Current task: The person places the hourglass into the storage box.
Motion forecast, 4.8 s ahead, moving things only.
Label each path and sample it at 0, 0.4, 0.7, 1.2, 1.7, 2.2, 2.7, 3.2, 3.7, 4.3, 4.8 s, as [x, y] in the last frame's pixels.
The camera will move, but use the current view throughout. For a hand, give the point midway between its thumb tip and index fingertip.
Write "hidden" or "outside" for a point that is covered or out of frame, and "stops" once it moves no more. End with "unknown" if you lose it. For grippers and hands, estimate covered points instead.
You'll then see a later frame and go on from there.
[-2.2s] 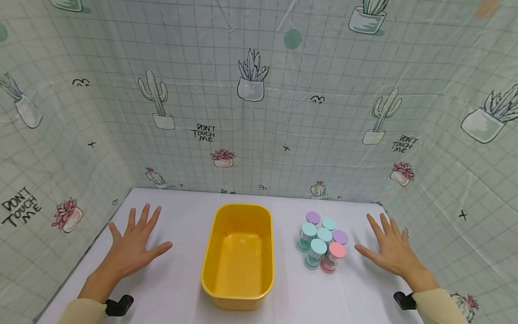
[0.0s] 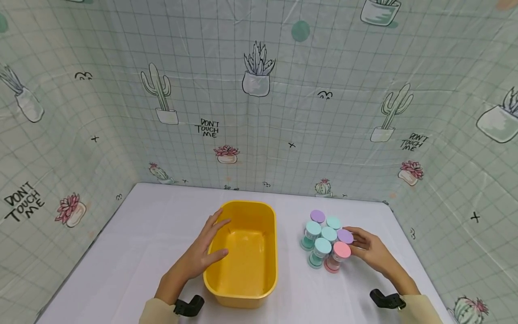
purple hourglass: [343, 239] [344, 239] [349, 240] [359, 221] [329, 197] [280, 198] [249, 220] [238, 233] stops
right hand: [343, 236] [344, 236] [348, 235] [362, 210] [332, 188] [282, 188] [249, 213] [238, 226] [235, 225] [240, 222] [306, 229]

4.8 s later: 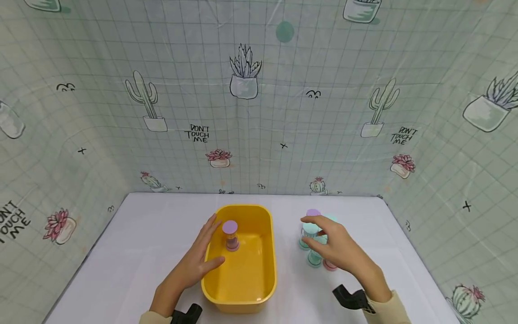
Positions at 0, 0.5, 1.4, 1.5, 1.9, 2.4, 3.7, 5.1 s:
pink hourglass: [330, 265] [330, 265] [340, 256] [344, 252] [350, 233] [297, 221] [255, 224] [247, 236]
right hand: [302, 229] [332, 244] [338, 244] [342, 240] [347, 222] [299, 211] [250, 219] [246, 230]

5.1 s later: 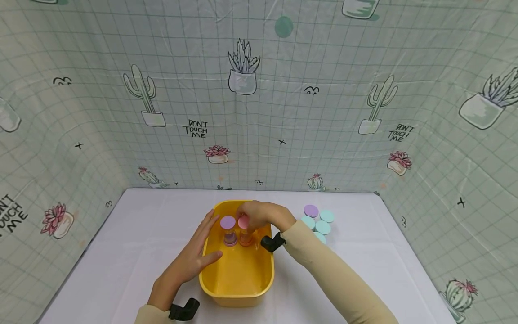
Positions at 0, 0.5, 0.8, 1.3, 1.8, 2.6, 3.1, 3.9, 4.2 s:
right hand: [245, 226] [242, 226] [243, 227] [257, 208] [315, 203] [325, 218] [324, 220] [328, 222] [328, 223]

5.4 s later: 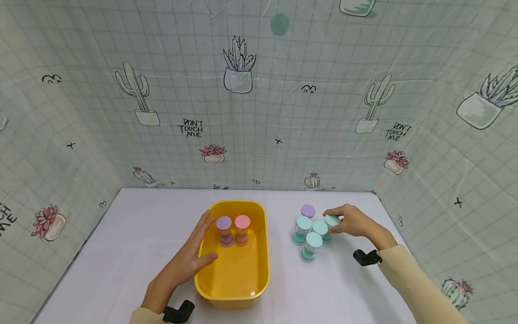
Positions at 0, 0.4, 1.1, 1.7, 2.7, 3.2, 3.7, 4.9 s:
teal hourglass: [329, 227] [330, 227] [330, 228] [329, 227] [335, 207] [317, 182] [263, 190] [223, 245]
right hand: [326, 223] [326, 224] [326, 224] [327, 226] [331, 201] [313, 175] [260, 186] [221, 242]

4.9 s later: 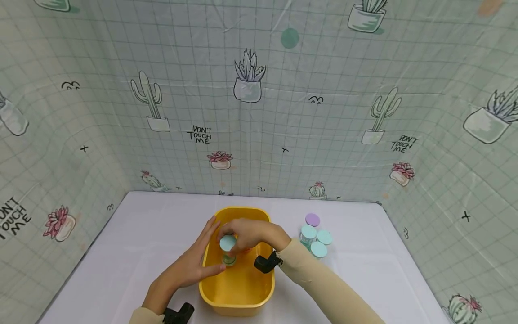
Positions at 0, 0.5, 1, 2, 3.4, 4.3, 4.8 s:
right hand: [226, 248] [227, 252] [226, 253] [226, 249] [317, 218] [313, 218] [310, 221]

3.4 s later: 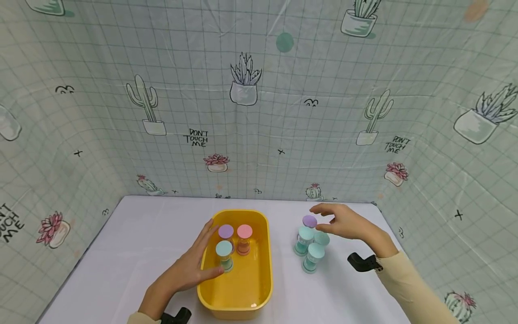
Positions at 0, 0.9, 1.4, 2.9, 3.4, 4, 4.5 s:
purple hourglass: [308, 223] [308, 223] [307, 223] [300, 212] [284, 206] [265, 209] [249, 230]
right hand: [314, 219] [310, 219] [307, 222] [299, 206] [284, 201] [263, 205] [248, 225]

